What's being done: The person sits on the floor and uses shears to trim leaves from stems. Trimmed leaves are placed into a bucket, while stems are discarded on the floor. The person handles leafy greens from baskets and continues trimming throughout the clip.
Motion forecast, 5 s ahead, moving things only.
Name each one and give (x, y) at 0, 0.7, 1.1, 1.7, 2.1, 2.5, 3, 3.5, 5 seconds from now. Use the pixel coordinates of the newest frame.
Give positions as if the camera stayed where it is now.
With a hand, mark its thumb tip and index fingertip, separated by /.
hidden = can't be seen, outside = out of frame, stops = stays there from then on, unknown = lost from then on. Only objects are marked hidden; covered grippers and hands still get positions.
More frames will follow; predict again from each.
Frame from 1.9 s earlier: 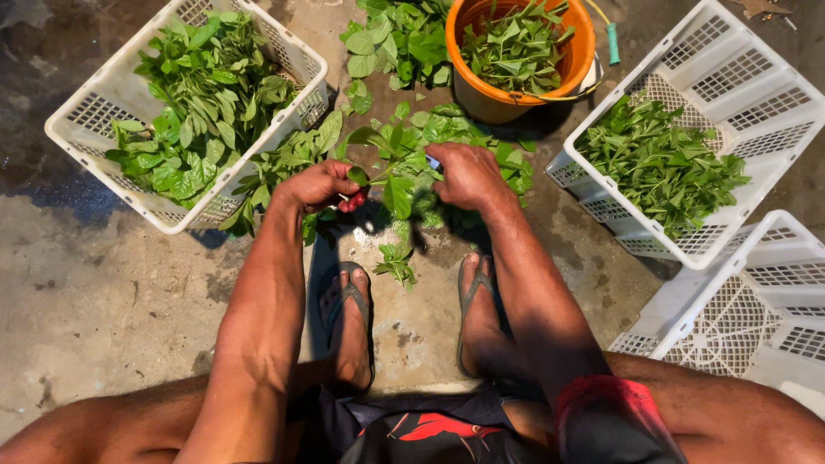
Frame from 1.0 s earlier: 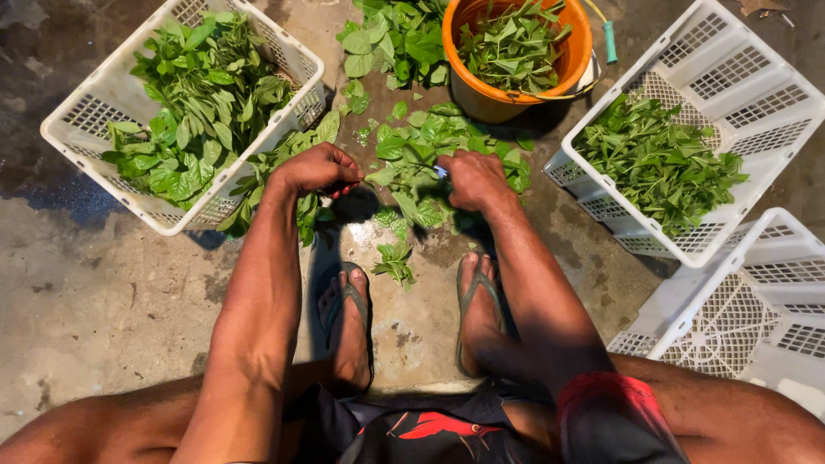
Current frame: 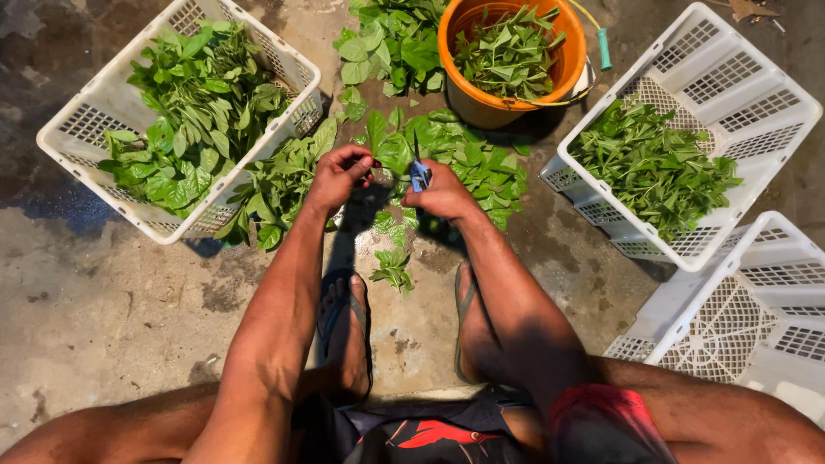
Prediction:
blue-handled shears: (419, 173) (425, 175) (440, 179) (437, 180) (446, 180) (432, 178) (420, 178) (436, 184) (433, 160)
leafy green sprig: (391, 148) (405, 157) (402, 163) (396, 160) (392, 162) (401, 154) (400, 158) (417, 176) hidden
left hand: (370, 160)/(373, 157) (382, 167)/(387, 167) (376, 161)/(381, 160) (370, 154)/(373, 150) (369, 151)/(373, 148) (378, 143)/(381, 139) (388, 156)/(388, 150) (413, 192)/(420, 194) (311, 141)/(314, 145)
right hand: (406, 201)/(407, 180) (421, 203)/(426, 176) (434, 211)/(433, 189) (435, 216)/(428, 185) (449, 206)/(451, 190) (430, 201)/(431, 183) (409, 196)/(411, 187) (415, 187)/(415, 188) (411, 167)/(413, 165)

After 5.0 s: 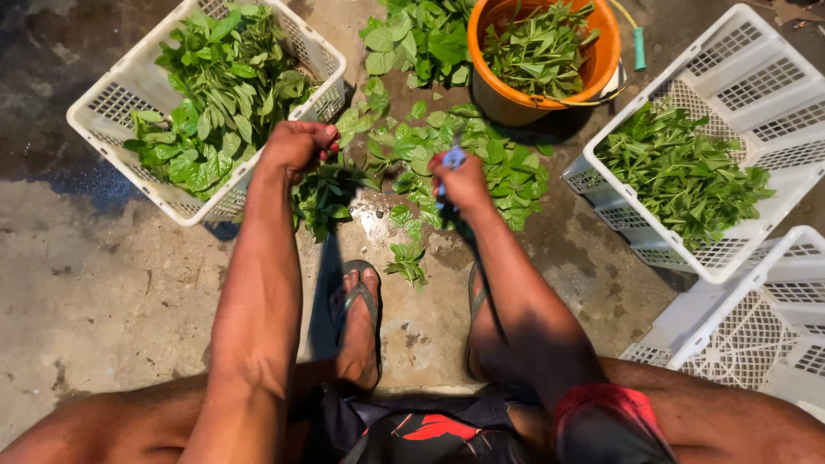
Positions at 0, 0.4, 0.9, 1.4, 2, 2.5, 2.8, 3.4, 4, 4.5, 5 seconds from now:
blue-handled shears: (452, 159) (434, 165) (464, 145) (449, 156) (454, 154) (537, 100) (473, 138) (461, 150) (463, 166) (464, 174) (480, 172)
small leafy green sprig: (357, 121) (395, 116) (417, 151) (418, 158) (418, 155) (551, 71) hidden hidden hidden hidden hidden
long sprig with broad leaves: hidden hidden hidden hidden (333, 136) (333, 136) (333, 136) (333, 136) (377, 173) (370, 177) (356, 157)
left hand: (332, 133)/(334, 137) (373, 131)/(377, 138) (385, 141)/(388, 148) (391, 153)/(390, 161) (388, 155)/(392, 169) (366, 176)/(363, 174) (327, 162)/(307, 163) (326, 166)/(312, 167) (341, 182)/(344, 184) (322, 183)/(322, 184) (311, 179)/(310, 171)
right hand: (429, 165)/(432, 162) (422, 185)/(427, 168) (462, 165)/(467, 147) (458, 179)/(452, 151) (432, 163)/(440, 162) (512, 88)/(528, 80) (448, 138)/(453, 130) (438, 150)/(442, 146) (442, 169)/(445, 168) (444, 181)/(446, 179) (461, 176)/(463, 175)

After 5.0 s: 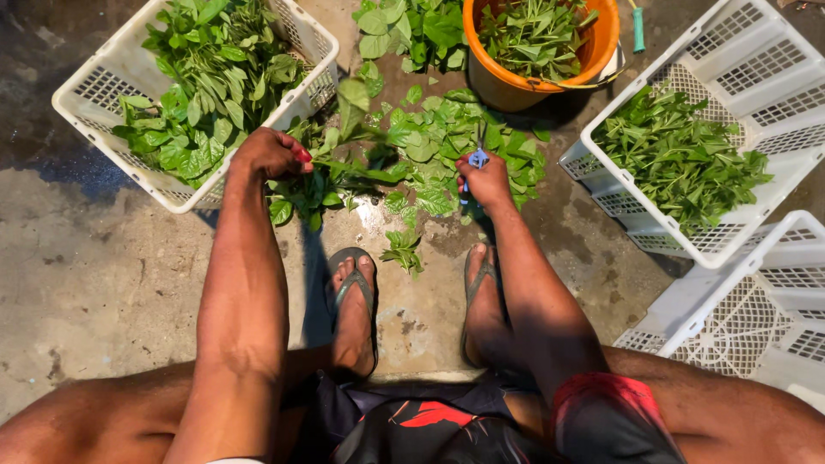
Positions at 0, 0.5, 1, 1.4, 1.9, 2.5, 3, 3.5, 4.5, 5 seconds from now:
blue-handled shears: (477, 159) (462, 173) (498, 160) (473, 169) (499, 173) (500, 167) (504, 156) (506, 159) (511, 163) (489, 181)
long sprig with broad leaves: (352, 144) (415, 107) (449, 96) (474, 122) (482, 133) (471, 153) (462, 137) (471, 145) (483, 150) (470, 165)
left hand: (307, 167)/(305, 158) (390, 136)/(385, 126) (410, 123)/(408, 111) (436, 138)/(437, 128) (443, 145)/(445, 136) (442, 151)/(441, 141) (440, 155)/(443, 146) (442, 159)/(441, 149) (447, 169)/(447, 162) (450, 172)/(449, 166)
right hand: (458, 163)/(460, 162) (454, 190)/(457, 177) (485, 176)/(488, 174) (461, 185)/(466, 179) (492, 194)/(495, 188) (498, 190)/(498, 181) (505, 180)/(508, 152) (504, 181)/(511, 155) (500, 182)/(507, 172) (491, 207)/(494, 190)

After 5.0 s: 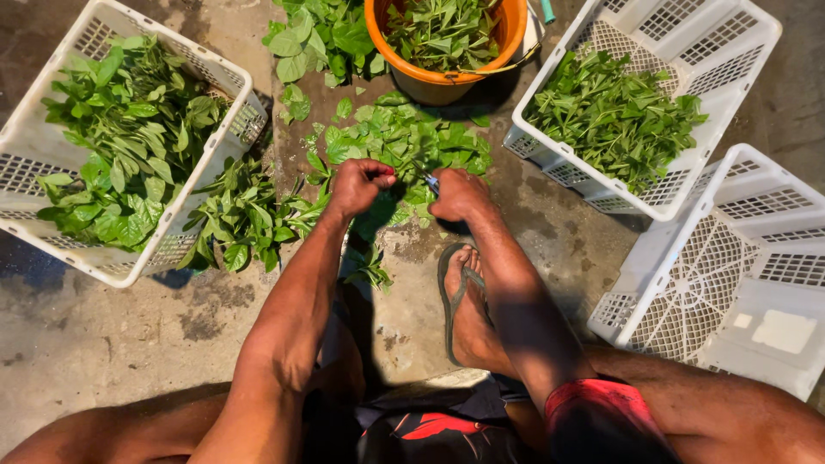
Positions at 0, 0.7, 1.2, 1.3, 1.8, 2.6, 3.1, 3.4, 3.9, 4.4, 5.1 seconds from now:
blue-handled shears: (431, 182) (435, 176) (450, 93) (415, 131) (377, 183) (394, 174) (405, 160) (402, 165) (415, 162) (428, 158) (416, 183)
long sprig with broad leaves: (412, 168) (423, 174) (443, 62) hidden hidden hidden hidden hidden hidden hidden hidden
sprig with long pointed leaves: (303, 211) (303, 211) (303, 211) (308, 216) (312, 217) (280, 141) (321, 136) (338, 107) (375, 131) (391, 138) (383, 124)
left hand: (393, 180)/(391, 173) (424, 217)/(424, 212) (296, 180)/(293, 176) (292, 206)/(281, 199) (305, 237)/(297, 221) (317, 153)/(317, 154) (355, 154)/(351, 142) (362, 140)/(356, 133) (375, 146)/(367, 138) (382, 152)/(376, 143) (367, 136)/(358, 132)
right hand: (438, 207)/(438, 189) (414, 186)/(422, 190) (417, 96)/(425, 84) (386, 139)/(391, 129) (364, 200)/(364, 189) (376, 186)/(375, 181) (385, 173)/(386, 168) (387, 180)/(393, 171) (403, 183)/(404, 159) (425, 184)/(429, 157) (410, 204)/(418, 188)

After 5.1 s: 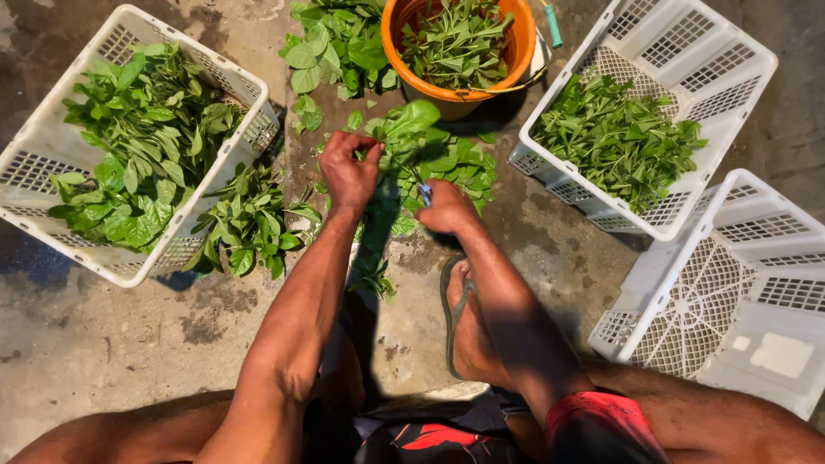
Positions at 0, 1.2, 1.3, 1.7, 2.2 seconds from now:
blue-handled shears: (424, 192) (433, 169) (432, 169) (435, 161) (475, 103)
sprig with long pointed leaves: (405, 134) (412, 160) (416, 164) (392, 154) (464, 70)
left hand: (380, 146)/(372, 141) (390, 173)/(408, 158) (390, 172)/(409, 160) (379, 156)/(379, 142) (312, 169)/(306, 164)
right hand: (418, 213)/(426, 197) (441, 192)/(439, 171) (443, 190)/(440, 172) (416, 170)/(414, 165) (454, 90)/(452, 97)

